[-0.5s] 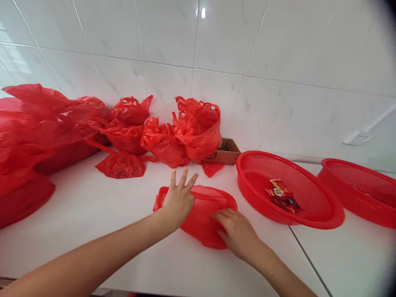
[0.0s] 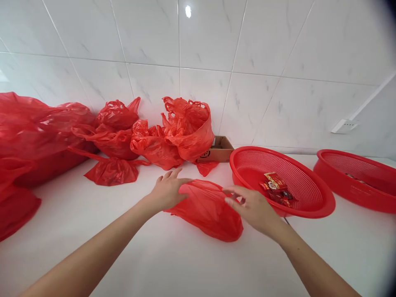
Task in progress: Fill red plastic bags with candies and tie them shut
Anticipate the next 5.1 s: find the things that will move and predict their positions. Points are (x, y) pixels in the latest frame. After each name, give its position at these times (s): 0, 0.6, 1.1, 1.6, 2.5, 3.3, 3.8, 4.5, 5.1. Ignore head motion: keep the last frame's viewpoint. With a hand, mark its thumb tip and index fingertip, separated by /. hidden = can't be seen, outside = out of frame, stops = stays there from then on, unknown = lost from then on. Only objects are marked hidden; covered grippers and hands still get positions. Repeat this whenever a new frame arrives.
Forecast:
red-gold and maroon candy packets: (274, 183) (274, 183) (274, 183) (274, 183) (274, 183) (262, 166) (202, 200) (205, 199) (206, 198)
left hand: (187, 195)/(194, 182) (114, 216)/(111, 197) (137, 199)/(134, 174) (170, 187)/(167, 164) (136, 170)/(129, 155) (171, 186)/(170, 179) (183, 191)/(180, 196) (169, 183)/(167, 182) unknown
right hand: (227, 198)/(222, 192) (137, 205)/(136, 191) (164, 178)/(160, 165) (244, 191)/(246, 174) (268, 169)/(267, 166) (261, 165)/(260, 164) (208, 203)/(200, 196) (216, 198)/(205, 190) (240, 184)/(233, 181)

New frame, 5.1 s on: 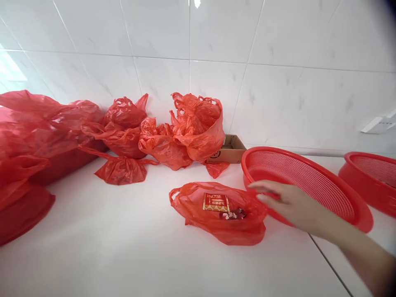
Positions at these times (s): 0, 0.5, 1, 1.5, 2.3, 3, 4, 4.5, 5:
handful of dark red candy packets: hidden hidden (286, 201) (250, 177) (238, 219) (225, 215) (228, 224) (227, 223) (228, 220)

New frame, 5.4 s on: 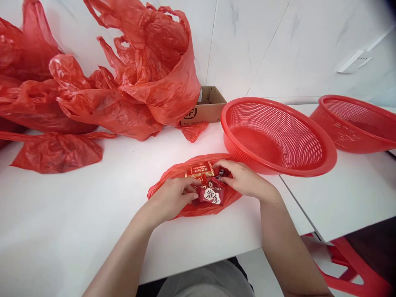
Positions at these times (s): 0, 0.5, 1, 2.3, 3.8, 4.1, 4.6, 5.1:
red plastic bag: (197, 188) (197, 188) (197, 188) (206, 203) (150, 260) hidden hidden (203, 256)
red-gold and maroon candy packets: (200, 171) (203, 168) (205, 169) (204, 178) hidden hidden hidden hidden
left hand: (195, 192)/(203, 186) (192, 183)/(194, 173) (194, 182)/(198, 179) (150, 191)/(149, 190) unknown
right hand: (225, 177)/(213, 170) (222, 167)/(212, 164) (223, 167)/(218, 165) (246, 188)/(250, 188) unknown

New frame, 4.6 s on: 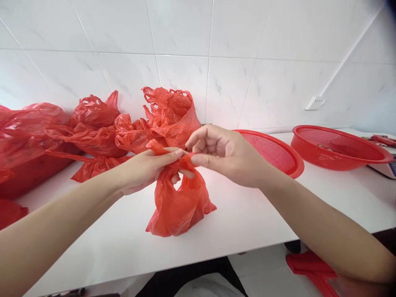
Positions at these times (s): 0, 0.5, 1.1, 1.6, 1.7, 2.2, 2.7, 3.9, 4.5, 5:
red plastic bag: (181, 202) (193, 197) (188, 200) (187, 202) (186, 200) (187, 196) (185, 201) (183, 200) (98, 193) (98, 193)
left hand: (186, 153)/(188, 167) (176, 168)/(187, 165) (163, 181)/(166, 185) (170, 185)/(169, 192) (171, 185)/(171, 190) (173, 182)/(173, 186) (179, 180)/(176, 188) (180, 188)/(183, 182) (110, 151)/(114, 149) (171, 104)/(172, 95)
right hand: (192, 158)/(189, 152) (187, 166)/(179, 165) (206, 172)/(206, 176) (199, 176)/(201, 178) (197, 177)/(200, 178) (194, 175)/(200, 178) (189, 189)/(194, 183) (205, 171)/(208, 177) (205, 173)/(205, 173) (205, 172)/(204, 173)

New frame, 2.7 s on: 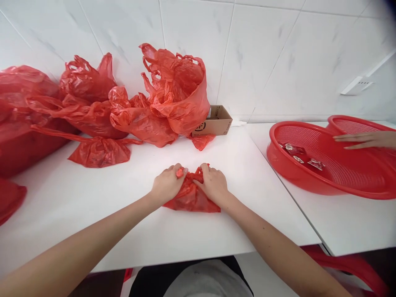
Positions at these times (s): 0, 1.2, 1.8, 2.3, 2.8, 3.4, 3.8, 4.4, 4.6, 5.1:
red plastic bag: (191, 195) (189, 196) (94, 182) stops
red plastic bag: hidden hidden hidden (164, 66) (210, 6) (220, 142) (221, 196) (218, 185) (213, 188) (209, 186)
left hand: (184, 171)/(181, 179) (186, 181)/(189, 173) (102, 132)/(108, 131) (178, 74)/(179, 62) outside (184, 140)/(180, 147) (229, 181)/(221, 157) (193, 164)/(194, 162) unknown
right hand: (195, 180)/(201, 174) (214, 163)/(216, 168) (214, 164)/(214, 164) (214, 164)/(213, 164) (222, 155)/(222, 154) (257, 145)/(255, 146) unknown

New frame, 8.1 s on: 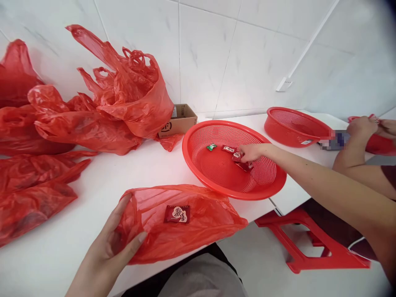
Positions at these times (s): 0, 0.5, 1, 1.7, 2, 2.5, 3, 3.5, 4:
red plastic bag: (179, 223) (181, 222) (174, 229) (178, 231) (179, 229) (182, 228) (173, 245) (176, 240) (177, 232)
pair of red candy packets: (243, 163) (233, 161) (173, 209) (167, 238) stops
red and white candy packets: (230, 150) (230, 150) (230, 150) (230, 150) (229, 151) (192, 194) (159, 226) stops
small green candy: (212, 148) (212, 148) (212, 148) (212, 148) (212, 148) (212, 148) (212, 148) (212, 148) (175, 175)
left hand: (143, 222)/(129, 193) (143, 222)/(129, 194) (139, 239)/(125, 203) (139, 242)/(128, 204) (139, 238)/(127, 203) (143, 234)/(129, 199) (135, 248)/(121, 207) (136, 238)/(119, 205) (136, 229)/(116, 196)
right hand: (240, 164)/(238, 155) (229, 167)/(229, 159) (172, 215)/(177, 199) (221, 154)/(221, 138) (226, 163)/(222, 152) (184, 195)/(175, 188) (161, 220)/(145, 206) (215, 154)/(208, 148) (180, 179)/(174, 174)

